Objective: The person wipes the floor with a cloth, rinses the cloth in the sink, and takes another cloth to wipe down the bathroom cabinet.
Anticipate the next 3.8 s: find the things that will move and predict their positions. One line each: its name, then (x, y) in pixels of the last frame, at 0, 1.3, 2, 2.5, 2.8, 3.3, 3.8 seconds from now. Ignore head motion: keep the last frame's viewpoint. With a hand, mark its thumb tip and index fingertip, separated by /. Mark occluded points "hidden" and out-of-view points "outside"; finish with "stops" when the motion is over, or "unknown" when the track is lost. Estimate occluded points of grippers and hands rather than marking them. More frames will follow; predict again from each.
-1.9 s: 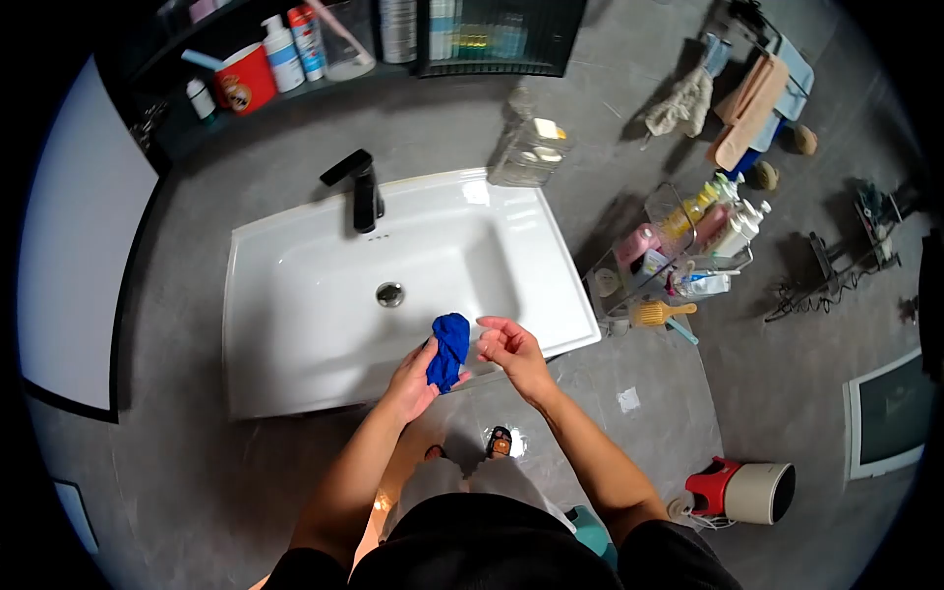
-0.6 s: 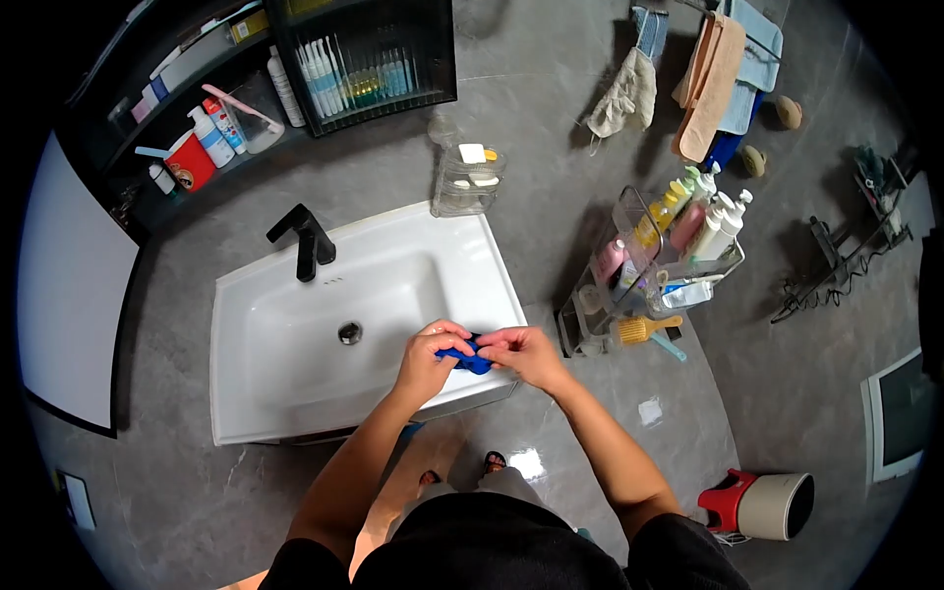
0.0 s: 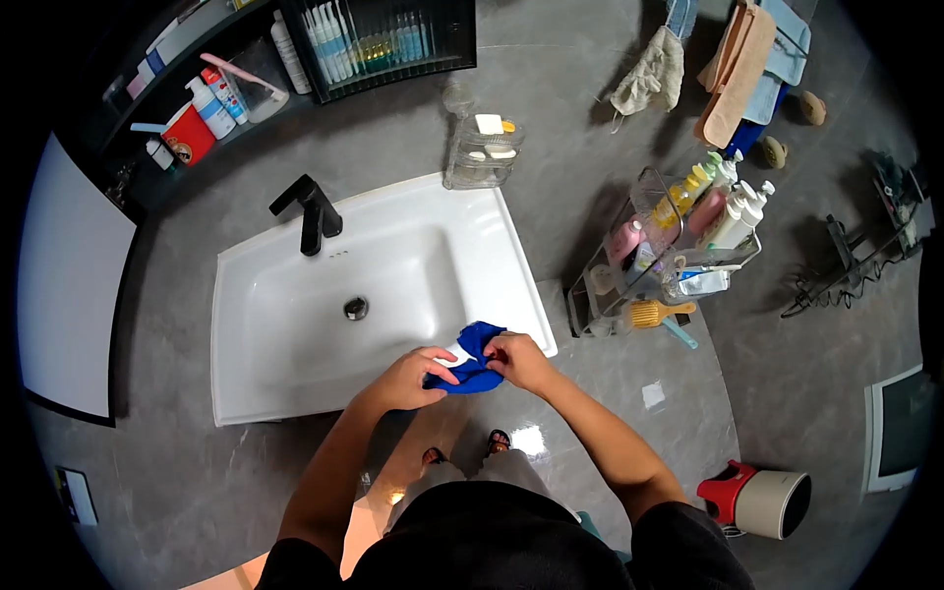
blue cloth: (472, 364) (501, 341) stops
left hand: (442, 390)/(454, 385) (411, 327)/(440, 325) (461, 307)/(499, 303) (338, 361)/(347, 355) (299, 359)/(312, 357) (335, 357)/(343, 350) (380, 322)/(430, 326)
right hand: (490, 363)/(490, 353) (446, 337)/(441, 324) (471, 324)/(487, 293) (379, 395)/(365, 376) (357, 411)/(341, 388) (385, 389)/(383, 386) (392, 367)/(423, 333)

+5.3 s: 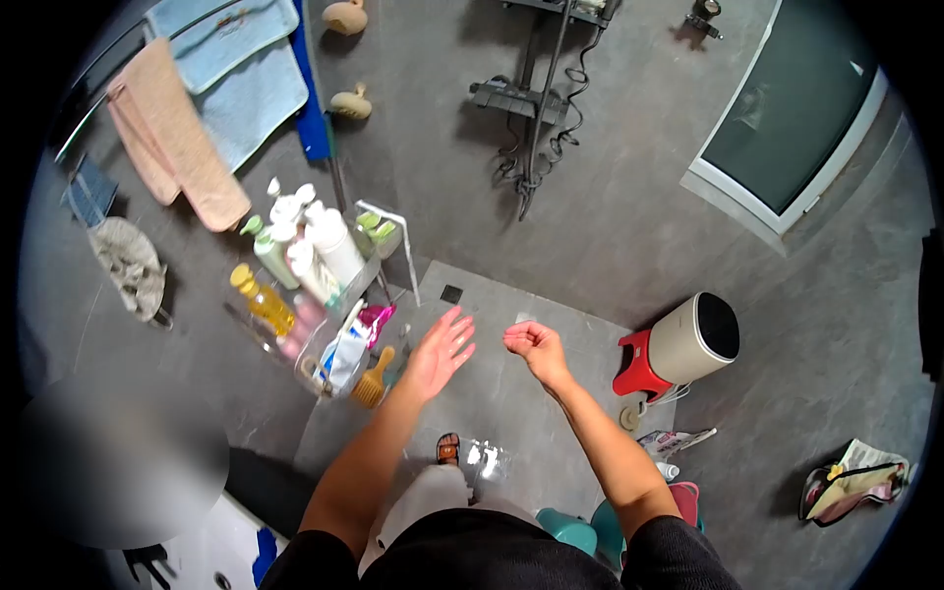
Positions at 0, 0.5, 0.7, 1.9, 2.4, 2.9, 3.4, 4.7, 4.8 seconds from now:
blue cloth: (264, 555) (264, 555) (264, 555) (264, 555) (264, 555) (264, 555) (264, 555) outside outside
left hand: (445, 319)/(464, 311) (497, 252)/(500, 254) (490, 237)/(493, 239) (458, 205)/(475, 213) (481, 245)/(489, 237) (479, 230)/(480, 214) (404, 285)/(397, 275) outside outside
right hand: (505, 341)/(505, 334) (509, 243)/(499, 236) (509, 235)/(506, 225) (496, 204)/(497, 207) (505, 228)/(495, 215) (498, 226)/(492, 221) (409, 288)/(399, 286) (183, 588)/(180, 587) (159, 588)/(157, 588)

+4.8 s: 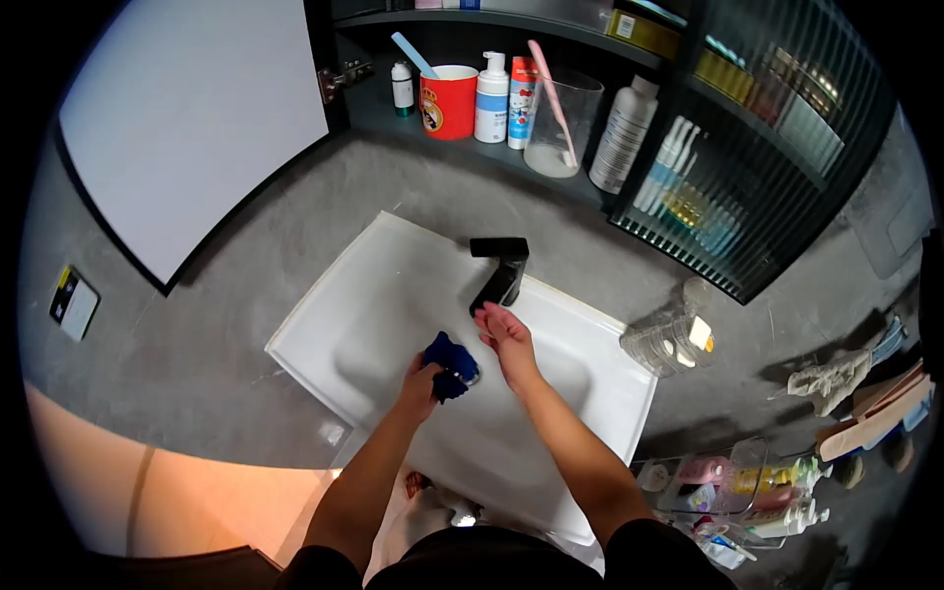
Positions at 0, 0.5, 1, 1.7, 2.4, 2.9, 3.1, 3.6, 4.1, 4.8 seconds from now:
blue cloth: (450, 366) (462, 328) (477, 349) (453, 356) (456, 360) (471, 348) (476, 347) (476, 337) (461, 388) (446, 361)
left hand: (440, 366)/(441, 350) (453, 317)/(464, 308) (456, 335)/(460, 323) (452, 341)/(459, 355) (463, 336)/(472, 333) (473, 335)/(475, 334) (469, 320)/(468, 325) (459, 307)/(457, 310) (440, 372)/(451, 356) (447, 335)/(451, 349)
right hand: (491, 316)/(483, 304) (496, 272)/(495, 254) (501, 340)/(503, 338) (422, 351)/(432, 353) (466, 349)/(466, 347) (487, 334)/(487, 329) (494, 326)/(493, 329) (506, 325)/(508, 335) (482, 394)/(491, 381) (409, 355)/(413, 357)

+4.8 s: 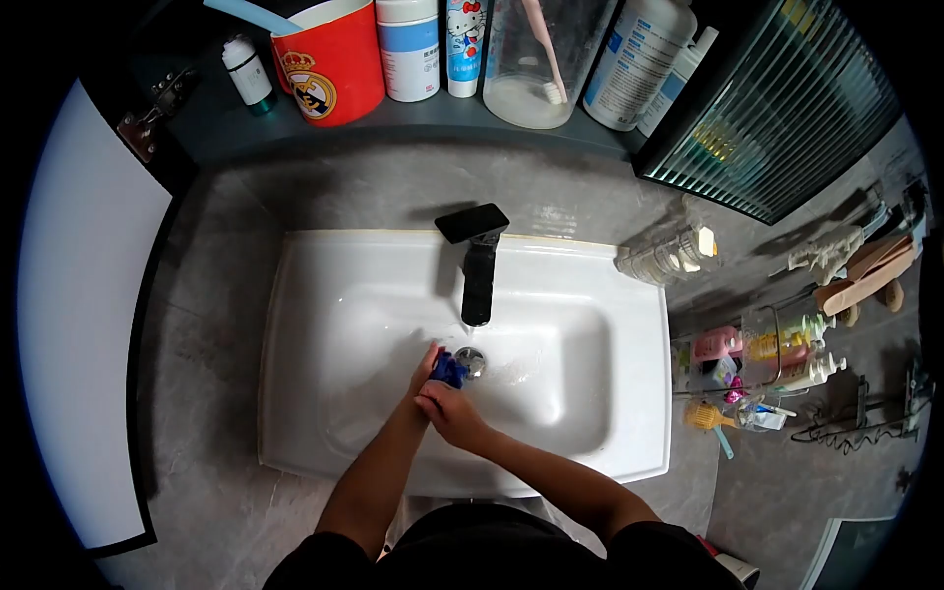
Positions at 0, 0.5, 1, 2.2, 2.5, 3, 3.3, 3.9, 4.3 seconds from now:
blue cloth: (448, 370) (464, 368) (452, 348) (470, 356) (475, 358) (475, 345) (441, 367) (449, 394) (461, 378)
left hand: (433, 340)/(444, 353) (430, 333)/(442, 347) (438, 330)/(455, 333) (464, 329)/(485, 332) (472, 326)/(488, 328) (468, 314)/(487, 324) (447, 361)/(448, 349) (443, 384)/(441, 376) (454, 380)/(445, 363)
right hand: (418, 402)/(424, 400) (484, 332)/(489, 340) (449, 352)/(455, 345) (474, 339)/(478, 321) (485, 338)/(486, 319) (495, 336)/(492, 326) (486, 365)/(478, 347) (470, 401)/(461, 390) (488, 393)/(472, 365)

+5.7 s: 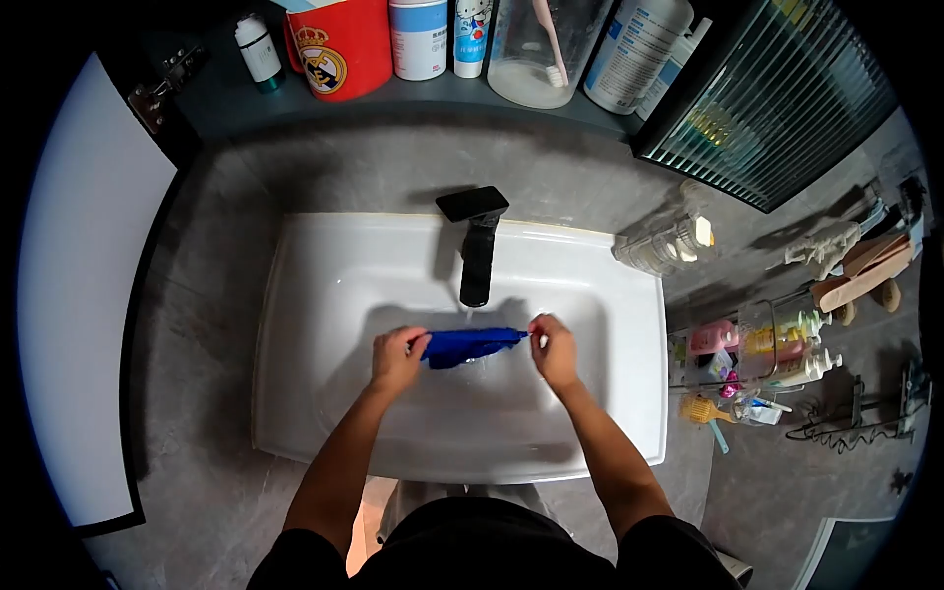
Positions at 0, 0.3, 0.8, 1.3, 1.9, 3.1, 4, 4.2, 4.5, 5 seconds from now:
blue cloth: (469, 347) (467, 344) (463, 348) (473, 365) (454, 373) (448, 360) (475, 366) (463, 350) (441, 377) (455, 379)
left hand: (428, 340)/(426, 338) (444, 352)/(439, 349) (428, 341)/(422, 346) (428, 351)/(430, 340) (445, 346)/(464, 358) (443, 347)/(452, 351) (462, 345)/(468, 354) (444, 348)/(444, 350) (442, 340)/(450, 351) (444, 356)/(447, 352)
right hand: (534, 335)/(536, 329) (502, 362)/(498, 330) (516, 327)/(505, 316) (503, 368)/(501, 333) (427, 401)/(438, 391) (431, 381)/(445, 380) (487, 334)/(494, 337) (477, 366)/(483, 351) (416, 398)/(427, 388) (460, 390)/(457, 372)

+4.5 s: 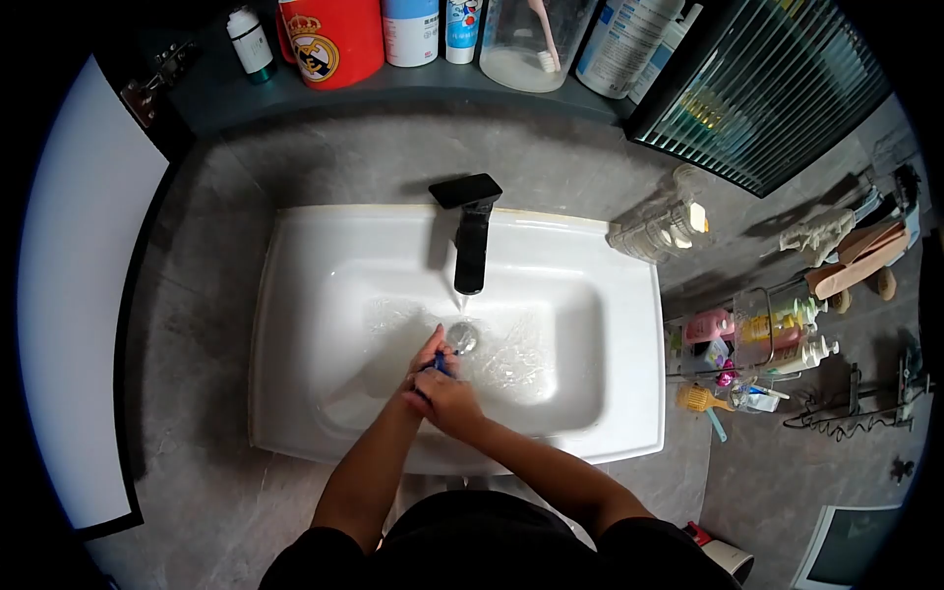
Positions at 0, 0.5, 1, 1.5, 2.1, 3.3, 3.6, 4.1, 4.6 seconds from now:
blue cloth: (437, 367) (451, 370) (447, 362) (447, 377) (466, 355) (470, 355) (471, 355) (450, 380) (442, 359)
left hand: (437, 331)/(445, 341) (440, 346)/(443, 342) (444, 329)/(451, 347) (444, 350)/(453, 355) (433, 349)/(441, 357) (443, 339)/(463, 347) (441, 353)/(447, 364) (441, 340)/(457, 351) (437, 337)/(453, 350)
right hand: (412, 389)/(424, 379) (456, 380)/(453, 362) (421, 383)/(433, 380) (437, 376)/(441, 367) (499, 338)/(507, 330) (433, 384)/(438, 379) (482, 349)/(488, 343) (449, 363)/(458, 361) (416, 402)/(427, 397)

